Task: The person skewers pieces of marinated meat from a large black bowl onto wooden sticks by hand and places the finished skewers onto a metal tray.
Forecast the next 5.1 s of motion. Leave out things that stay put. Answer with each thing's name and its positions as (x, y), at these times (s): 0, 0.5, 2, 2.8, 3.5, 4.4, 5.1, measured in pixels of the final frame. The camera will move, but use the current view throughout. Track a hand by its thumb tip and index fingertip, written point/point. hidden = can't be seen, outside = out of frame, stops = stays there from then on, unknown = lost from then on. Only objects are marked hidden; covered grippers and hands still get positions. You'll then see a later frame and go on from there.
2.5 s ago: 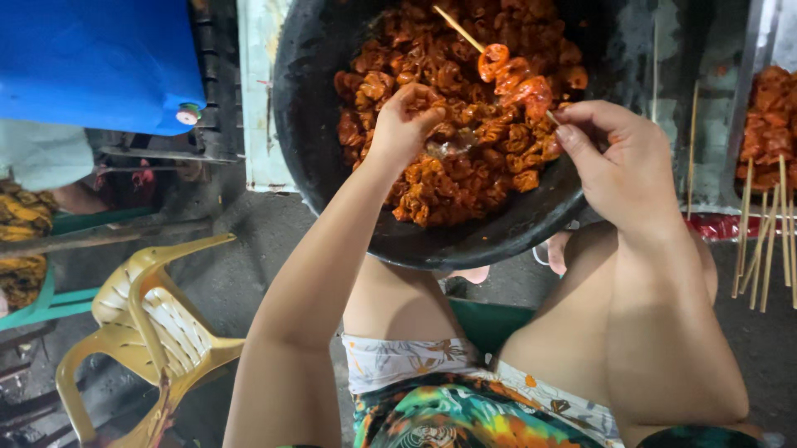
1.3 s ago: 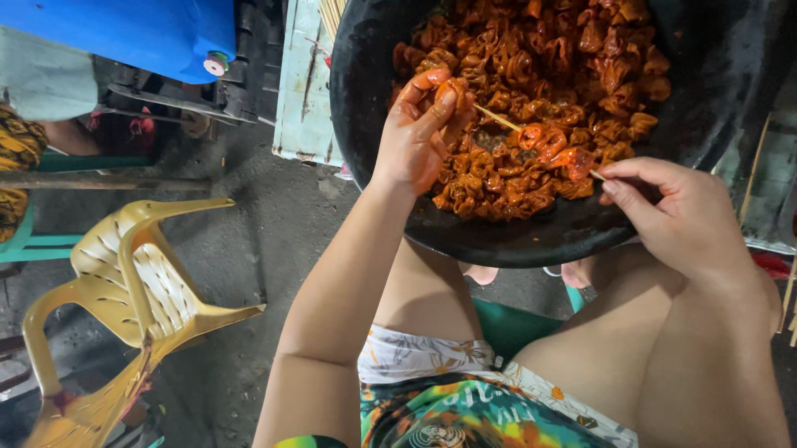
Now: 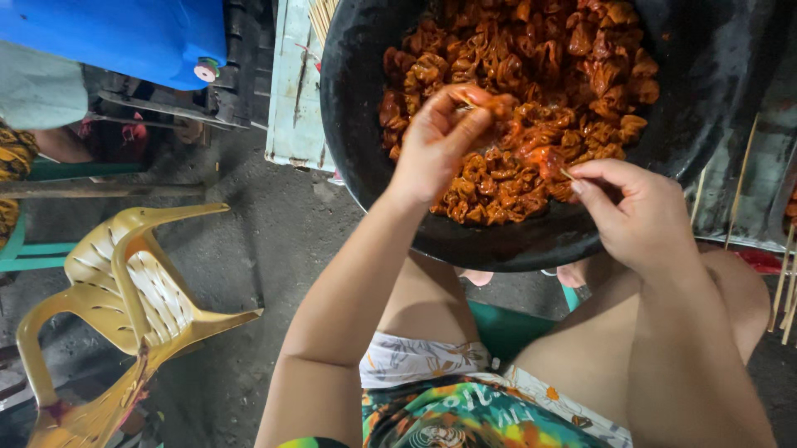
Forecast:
wooden skewer with marinated meat: (526, 139) (519, 130) (523, 127) (565, 88) (571, 96) (551, 123) (541, 123)
marinated meat piece: (488, 105) (491, 102) (497, 102) (543, 60) (543, 67) hidden hidden
marinated meat piece: hidden hidden hidden hidden (474, 80) (507, 79) (505, 85)
left hand: (483, 108)/(484, 95) (502, 114)/(504, 94) (521, 122)/(530, 111) (501, 144)/(511, 136) (464, 77)/(469, 64) (488, 91)/(493, 61) (527, 112)/(518, 65)
right hand: (578, 181)/(574, 169) (575, 180)/(570, 166) (577, 182)/(576, 173) (621, 162)/(621, 151) (635, 165)/(629, 154) (604, 178)/(599, 167) (597, 182)/(591, 169)

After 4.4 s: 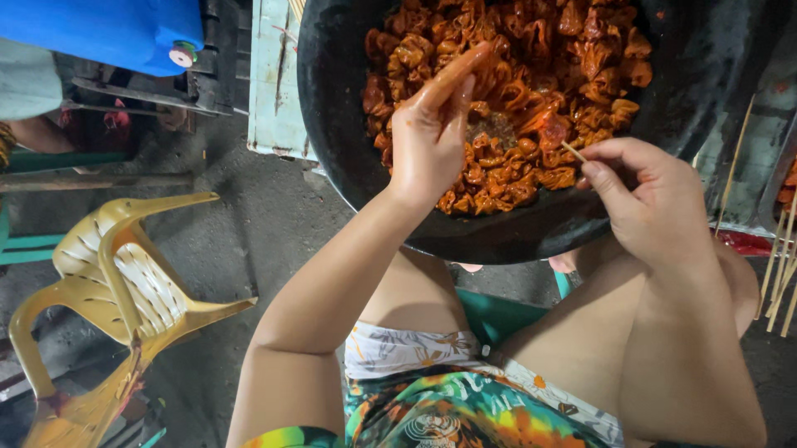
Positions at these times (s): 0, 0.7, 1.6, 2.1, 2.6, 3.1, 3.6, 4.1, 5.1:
wooden skewer with marinated meat: (536, 112) (525, 112) (588, 65) (763, 104) outside hidden hidden hidden hidden
wooden skewer: hidden hidden hidden hidden hidden hidden hidden outside (614, 87)
marinated meat piece: (488, 67) (487, 73) outside (771, 27) hidden hidden hidden hidden hidden
left hand: (469, 80)/(473, 48) (510, 101)/(500, 53) (478, 187)/(471, 166) (478, 182)/(463, 168) (477, 185)/(464, 164) (479, 182)/(471, 161) (476, 180)/(465, 172) (471, 171)/(473, 155) (502, 92)/(505, 86)
right hand: (589, 168)/(585, 156) (582, 171)/(576, 158) (611, 144)/(593, 141) (746, 201)/(740, 189) outside outside (686, 134)/(699, 134) (768, 108)/(769, 108) (656, 162)/(644, 147)

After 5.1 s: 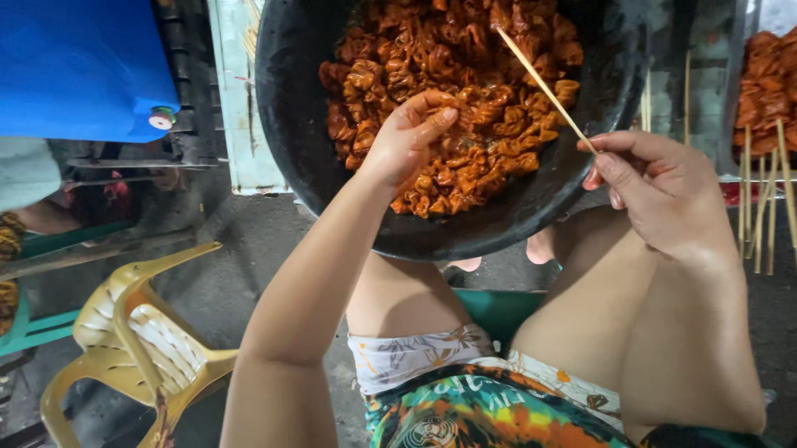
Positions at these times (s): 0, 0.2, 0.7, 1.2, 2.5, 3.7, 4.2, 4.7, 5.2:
wooden skewer: (548, 93) (540, 93) (529, 91) (502, 123) (492, 150) (489, 148) (457, 124) (512, 95) (514, 93)
marinated meat piece: hidden hidden hidden (417, 92) (437, 110) (425, 107) (488, 145) (538, 117) (539, 118)
left hand: (450, 113)/(453, 105) (449, 114)/(443, 106) (446, 147)/(441, 133) (419, 105)/(420, 91) (431, 119)/(438, 98) (404, 108)/(411, 97) (471, 148)/(479, 115) (449, 164)/(453, 151) (434, 114)/(438, 80)
right hand: (602, 157)/(590, 144) (591, 158)/(579, 139) (578, 152)/(569, 135) (561, 175)/(548, 152) (549, 187)/(536, 164) (543, 182)/(530, 161) (514, 176)/(515, 167) (562, 154)/(563, 150) (564, 151)/(565, 149)

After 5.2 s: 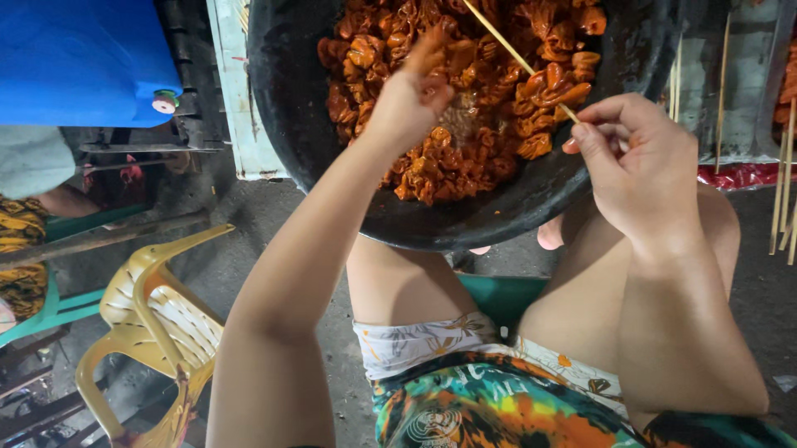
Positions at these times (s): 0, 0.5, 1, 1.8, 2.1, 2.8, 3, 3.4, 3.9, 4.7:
wooden skewer: (524, 63) (521, 71) (525, 71) (495, 104) (493, 114) (480, 102) (530, 69) (527, 72) (501, 105) (492, 114)
marinated meat piece: (553, 90) (550, 92) (555, 94) (529, 122) (526, 128) (519, 121) (564, 92) (561, 98) (536, 124) (530, 133)
marinated meat piece: hidden hidden hidden (418, 76) (417, 75) (468, 83) (538, 78) (537, 82) (514, 111) (506, 120)
marinated meat piece: hidden hidden hidden hidden hidden hidden hidden (471, 108) (426, 80) (411, 76)
left hand: (441, 92)/(445, 53) (442, 81)/(432, 71) (473, 152)/(471, 141) (403, 75)/(411, 58) (400, 76)/(403, 58) (471, 116)/(479, 80) (471, 122)/(488, 104) (483, 123)/(481, 119) (403, 77)/(425, 72) (395, 73)/(403, 60)
right hand: (581, 125)/(582, 123) (578, 130)/(579, 128) (581, 131)/(582, 124) (563, 151)/(560, 135) (559, 155)/(554, 139) (547, 147)/(545, 133) (588, 127)/(583, 117) (590, 131)/(588, 121) (571, 153)/(566, 137) (559, 157)/(556, 141)

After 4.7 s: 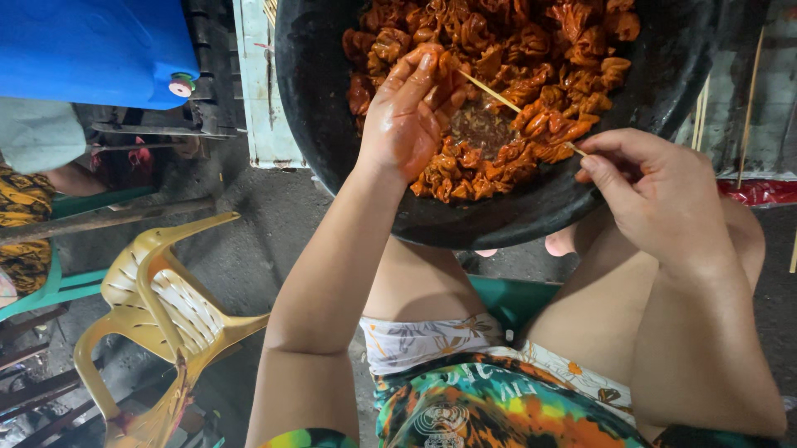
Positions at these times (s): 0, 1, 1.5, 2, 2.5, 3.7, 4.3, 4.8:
wooden skewer: (521, 112) (512, 110) (506, 104) (505, 104) (507, 104) (551, 96) (563, 93) (559, 94)
marinated meat piece: (558, 133) (551, 130) (550, 124) (546, 119) (534, 110) (578, 104) stops
marinated meat piece: (534, 118) (530, 118) (530, 107) (519, 104) (510, 99) (550, 91) (561, 87) (557, 88)
marinated meat piece: (440, 67) (485, 86) (504, 95) (485, 81) (483, 81) (521, 70) (534, 62) (530, 65)
left hand: (425, 63)/(433, 50) (482, 108)/(492, 69) (521, 116)/(526, 86) (538, 144)/(514, 77) (525, 129)/(499, 61) (446, 81)/(451, 58) (471, 177)/(475, 159) (451, 97)/(468, 95)
right hand: (586, 160)/(584, 143) (576, 158)/(575, 143) (571, 163)/(565, 148) (569, 166)/(565, 152) (570, 160)/(567, 147) (619, 155)/(612, 141) stops

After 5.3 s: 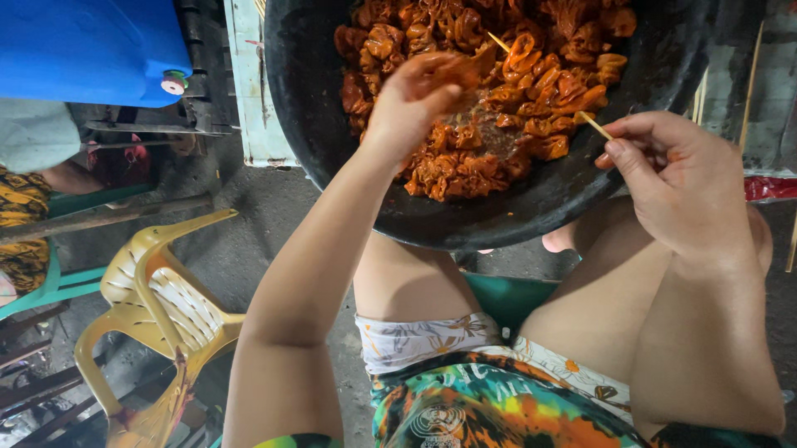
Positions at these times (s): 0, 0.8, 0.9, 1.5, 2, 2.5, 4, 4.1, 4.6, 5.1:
wooden skewer: (550, 86) (540, 91) (541, 94) (539, 96) (552, 87) (549, 88) (558, 71) (556, 73) (559, 66) (561, 66)
marinated meat piece: (574, 95) (566, 98) (567, 101) (566, 102) (573, 95) (570, 96) (578, 82) (578, 83) (582, 76) (585, 73)
marinated meat piece: (549, 81) (540, 86) (541, 89) (539, 90) (547, 78) (545, 81) (554, 62) (554, 64) (558, 56) (559, 57)
marinated meat piece: (522, 57) (510, 63) (511, 67) (509, 70) (520, 54) (519, 58) (529, 38) (528, 40) (533, 31) (534, 34)
marinated meat piece: (461, 75) (428, 91) (442, 92) (444, 81) hidden hidden hidden hidden hidden hidden
left hand: (458, 88)/(460, 56) (436, 101)/(439, 68) (429, 92)/(443, 73) (452, 72)/(439, 62) (454, 95)/(459, 90) (443, 102)/(447, 88) (462, 125)/(465, 111) (473, 91)/(479, 94) (470, 83)/(471, 76) (456, 93)/(452, 76)
right hand: (612, 142)/(610, 132) (606, 145)/(601, 133) (606, 146)/(601, 134) (603, 148)/(598, 136) (616, 144)/(611, 134) (610, 145)/(605, 130) (620, 137)/(613, 118) (619, 137)/(612, 120) (624, 136)/(618, 114) (623, 130)/(614, 113)

